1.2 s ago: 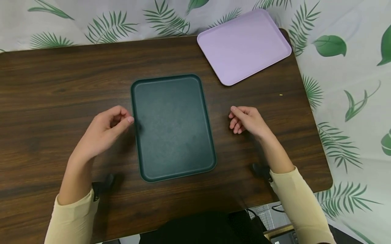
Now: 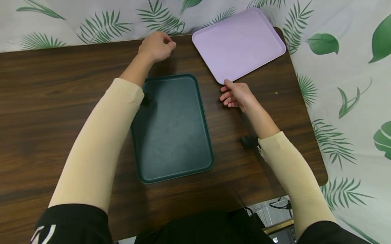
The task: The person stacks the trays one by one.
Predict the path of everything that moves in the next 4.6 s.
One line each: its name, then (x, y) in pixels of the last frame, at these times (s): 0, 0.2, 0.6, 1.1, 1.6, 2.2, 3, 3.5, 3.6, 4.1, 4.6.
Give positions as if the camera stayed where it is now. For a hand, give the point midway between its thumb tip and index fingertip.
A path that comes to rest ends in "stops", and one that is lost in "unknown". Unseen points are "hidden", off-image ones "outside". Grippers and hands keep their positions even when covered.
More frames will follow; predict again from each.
light purple tray: (238, 45) (238, 45) (238, 45) (239, 45) (238, 47) (237, 48) (234, 51) (232, 50) (231, 51) (227, 59) (215, 71)
left hand: (175, 43) (182, 40) (190, 39) (198, 42) (197, 43) (193, 43) (188, 51) (187, 51) (186, 52) (176, 68) (164, 94)
right hand: (225, 86) (225, 86) (224, 85) (224, 86) (224, 89) (227, 90) (230, 95) (231, 96) (231, 97) (233, 109) (230, 126)

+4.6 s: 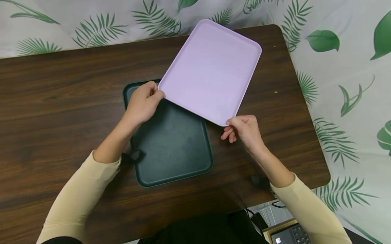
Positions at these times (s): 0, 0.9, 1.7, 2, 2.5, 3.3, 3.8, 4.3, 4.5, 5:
light purple tray: (211, 71) (181, 88) (163, 116) (162, 124) (166, 132) (167, 132) (166, 130) stops
left hand: (160, 96) (139, 142) (138, 178) (139, 188) (141, 192) (140, 191) stops
right hand: (228, 127) (219, 145) (218, 163) (217, 168) (219, 172) (218, 172) (218, 171) stops

